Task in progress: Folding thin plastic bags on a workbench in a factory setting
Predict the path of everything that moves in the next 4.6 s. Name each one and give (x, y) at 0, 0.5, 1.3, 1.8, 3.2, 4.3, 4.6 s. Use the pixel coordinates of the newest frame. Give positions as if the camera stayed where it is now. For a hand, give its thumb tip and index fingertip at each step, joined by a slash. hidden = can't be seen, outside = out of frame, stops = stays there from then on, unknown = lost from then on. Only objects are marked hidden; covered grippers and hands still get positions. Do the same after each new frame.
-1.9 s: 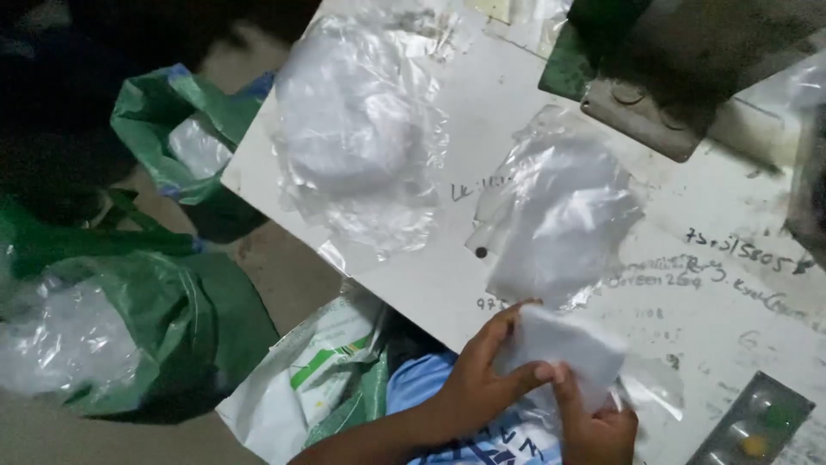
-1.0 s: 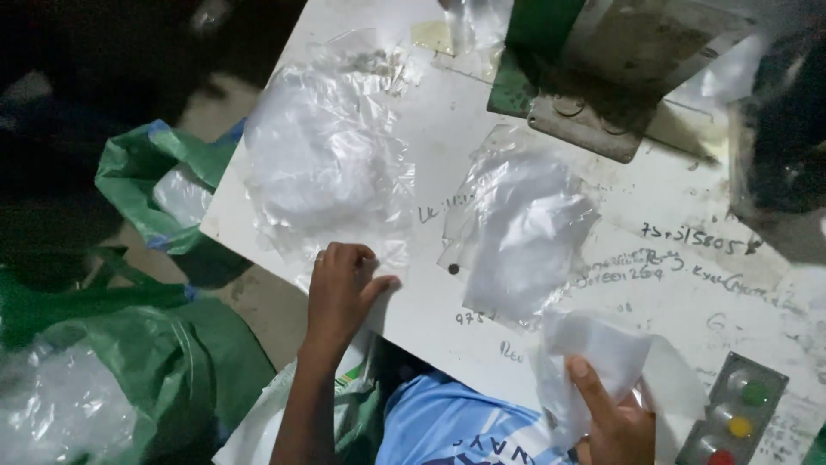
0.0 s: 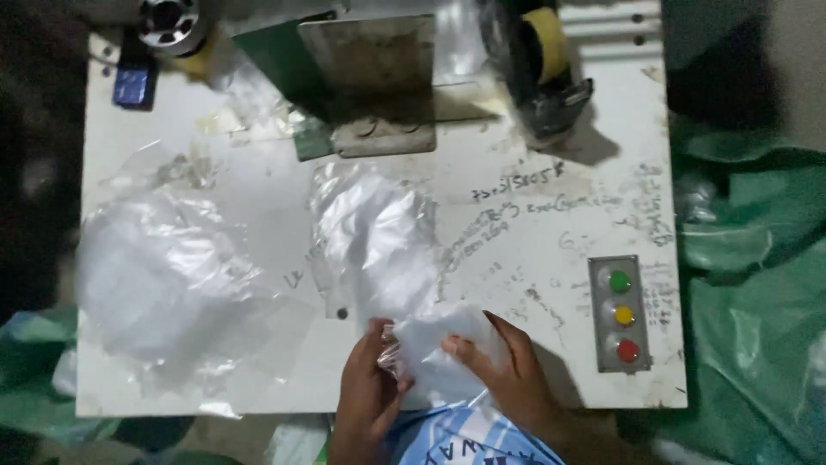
stack of thin translucent plastic bags: (445, 351) (465, 364) (494, 304) (482, 327) (477, 308) (524, 260) (572, 270)
single clear plastic bag: (385, 346) (437, 318) (498, 289) (488, 313) hidden hidden hidden
left hand: (374, 319)/(400, 326) (471, 340)/(462, 339) (492, 322)/(493, 290) (477, 315)/(474, 304) (471, 325)/(462, 328) (522, 295)/(529, 294) (439, 286)/(438, 276)
right hand: (447, 340)/(454, 346) (462, 342)/(467, 300) (504, 319)/(505, 293) (497, 373)/(489, 335) (594, 137)/(602, 129) (541, 275)/(551, 279) (568, 280)/(586, 260)

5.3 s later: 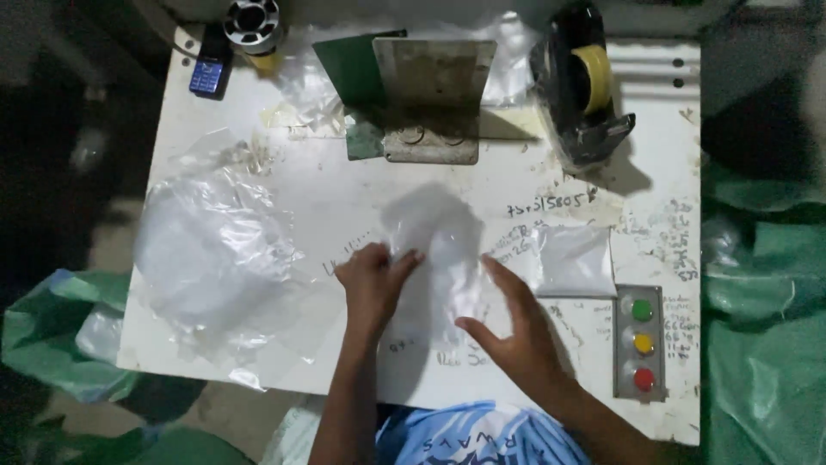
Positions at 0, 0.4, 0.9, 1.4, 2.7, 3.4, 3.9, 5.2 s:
stack of thin translucent plastic bags: (432, 252) (468, 422) (469, 342) (481, 328) (471, 347) (451, 378) (463, 348) (466, 336)
single clear plastic bag: hidden hidden (306, 318) (291, 309) (337, 310) (412, 304) (438, 325) (468, 321)
left hand: (420, 254)/(390, 277) (431, 438)/(479, 423) (449, 373)/(412, 331) (321, 319)/(318, 322) (363, 330)/(349, 339) (436, 322)/(433, 321) (501, 349)/(494, 338) (455, 325)/(451, 324)
right hand: (459, 324)/(487, 261) (496, 435)/(471, 408) (476, 360)/(481, 347) (466, 351)/(473, 317) (459, 356)/(460, 326) (442, 365)/(438, 330) (478, 358)/(490, 358) (469, 383)/(483, 318)

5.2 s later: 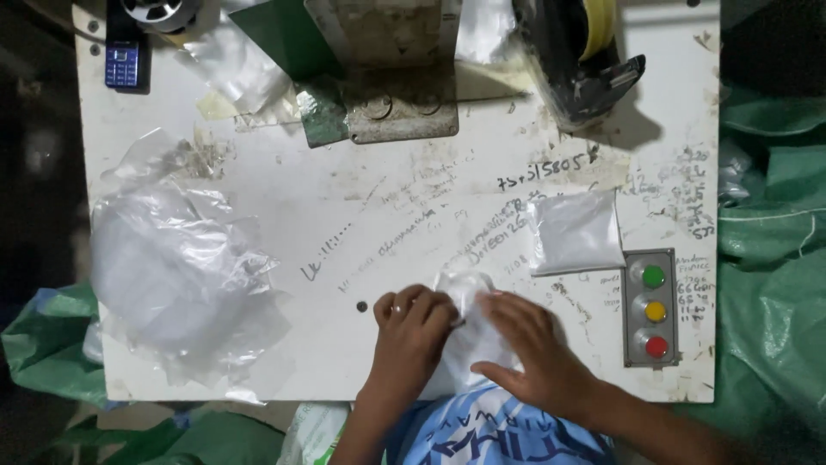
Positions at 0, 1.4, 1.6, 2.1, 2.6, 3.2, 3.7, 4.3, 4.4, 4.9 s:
stack of thin translucent plastic bags: (574, 232) (574, 232) (574, 232) (574, 232) (574, 232) (574, 232) (574, 232) (574, 232) (564, 253) (808, 175)
stack of thin translucent plastic bags: (467, 329) (464, 350) (464, 363) (399, 311) (405, 304) (446, 299) (467, 313) (570, 235) (569, 226) (815, 166)
single clear plastic bag: (467, 316) (464, 345) hidden hidden hidden hidden hidden hidden hidden hidden
left hand: (454, 319)/(449, 319) (448, 318)/(436, 308) (456, 353)/(448, 352) (413, 345)/(410, 360) (419, 340)/(416, 355) (464, 338)/(461, 353) (459, 327)/(432, 300) (455, 333)/(450, 318) (457, 331)/(452, 315) (456, 326)/(452, 315)
right hand: (475, 374)/(484, 308) (473, 325)/(475, 309) (476, 339)/(475, 318) (623, 17)/(624, 61) (634, 103)/(627, 113) (479, 320)/(488, 346) (476, 317)/(497, 326) (564, 254)/(568, 220) (556, 236)/(572, 187) (813, 180)/outside

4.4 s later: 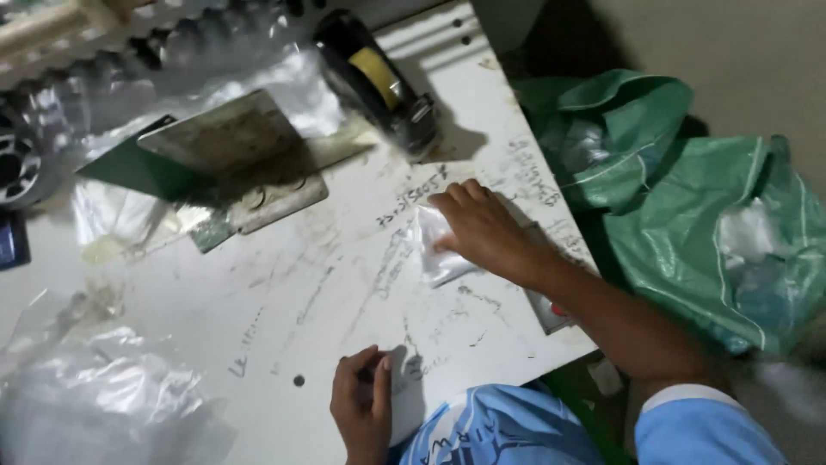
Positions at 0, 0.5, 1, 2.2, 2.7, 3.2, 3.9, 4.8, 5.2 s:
stack of thin translucent plastic bags: (447, 258) (602, 130) hidden hidden hidden hidden hidden hidden hidden
stack of thin translucent plastic bags: (445, 235) (604, 123) hidden hidden hidden hidden hidden hidden hidden
stack of thin translucent plastic bags: hidden (293, 95) (293, 95) (293, 95) (277, 74) (326, 69) (340, 274) (413, 434) (394, 364)
stack of thin translucent plastic bags: hidden (118, 186) (118, 186) (118, 186) (128, 141) (226, 282) (292, 315) stops
left hand: (383, 363)/(375, 350) (382, 358)/(376, 350) (336, 327)/(332, 309) (53, 225)/(133, 225) (130, 149)/(121, 178) (140, 293)/(131, 272) (327, 291)/(337, 269) outside/(374, 418) (376, 399)/(340, 397)
right hand: (439, 247)/(432, 204) (607, 132)/(653, 115) (372, 278)/(365, 255) (351, 97)/(347, 115) (282, 83)/(290, 76) (369, 79)/(379, 39) (361, 233)/(331, 167) (443, 416)/(436, 429) (422, 369)/(423, 370)

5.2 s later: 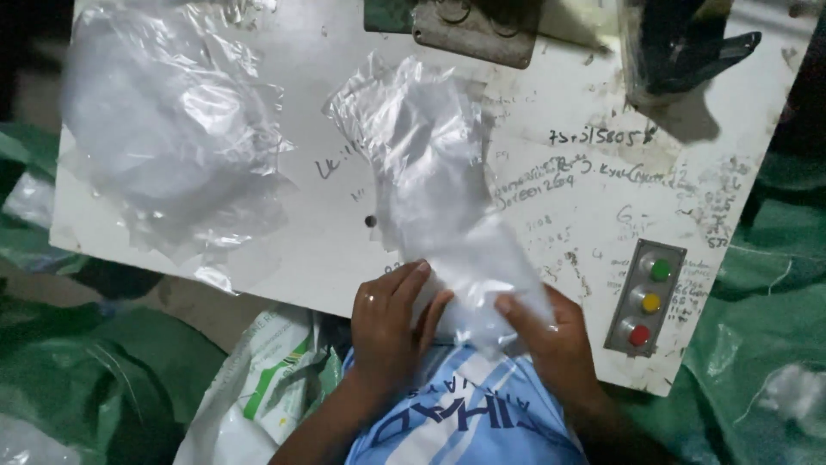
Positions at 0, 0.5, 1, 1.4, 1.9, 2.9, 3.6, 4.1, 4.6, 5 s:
stack of thin translucent plastic bags: (484, 278) (483, 304) (512, 273) (529, 264) (524, 266) (510, 265) (456, 298) (486, 316) (517, 335) (551, 270)
single clear plastic bag: hidden hidden (228, 230) (260, 231) (270, 292) (312, 281) (365, 269) (438, 253) (486, 265) (555, 250)
single clear plastic bag: hidden hidden hidden hidden hidden (255, 248) (318, 265) stops
left hand: (450, 296)/(426, 270) (463, 317)/(466, 258) (247, 232)/(213, 225) (245, 214)/(239, 212) (271, 291)/(252, 287) (254, 260)/(259, 269) (417, 295)/(418, 280) (482, 275)/(474, 288) (536, 323)/(523, 325) (546, 296)/(576, 266)
right hand: (502, 300)/(493, 300) (465, 333)/(470, 294) (495, 287)/(502, 253) (504, 271)/(516, 248) (494, 274)/(508, 254) (482, 276)/(497, 257) (453, 310)/(459, 282) (478, 318)/(467, 286) (512, 323)/(502, 325) (571, 278)/(575, 281)

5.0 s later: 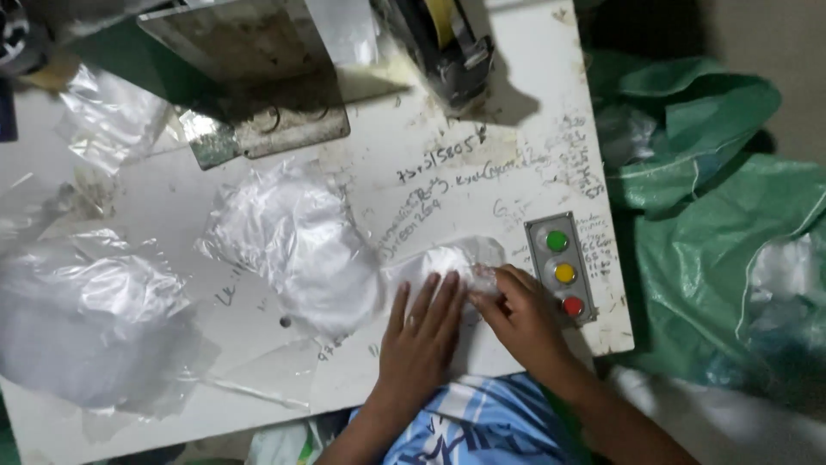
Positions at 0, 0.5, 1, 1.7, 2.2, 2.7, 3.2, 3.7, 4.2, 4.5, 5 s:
stack of thin translucent plastic bags: (449, 297) (444, 302) (452, 336) (440, 329) (404, 259) (420, 246) (477, 291) (501, 187) stops
stack of thin translucent plastic bags: (299, 248) (299, 248) (299, 248) (299, 248) (299, 248) (299, 248) (299, 248) (308, 256) (406, 341) (426, 376) (390, 338)
single clear plastic bag: (445, 278) (444, 287) (449, 326) hidden hidden hidden hidden hidden hidden hidden hidden
left hand: (452, 324)/(463, 286) (428, 279)/(427, 253) (437, 312)/(422, 302) (419, 317)/(417, 317) (408, 293)/(402, 294) (437, 292)/(438, 286) (420, 285)/(417, 280) (296, 255)/(201, 265) (326, 362)/(330, 355) (391, 414)/(353, 462) (346, 358)/(354, 370)
right hand: (474, 293)/(482, 292) (452, 364)/(445, 324) (461, 321)/(457, 293) (484, 256)/(472, 236) (473, 34)/(503, 64) (489, 200)/(496, 229) (465, 288)/(470, 280) (381, 353)/(348, 295) (421, 337)/(396, 284) (449, 334)/(440, 302) (387, 386)/(388, 328)

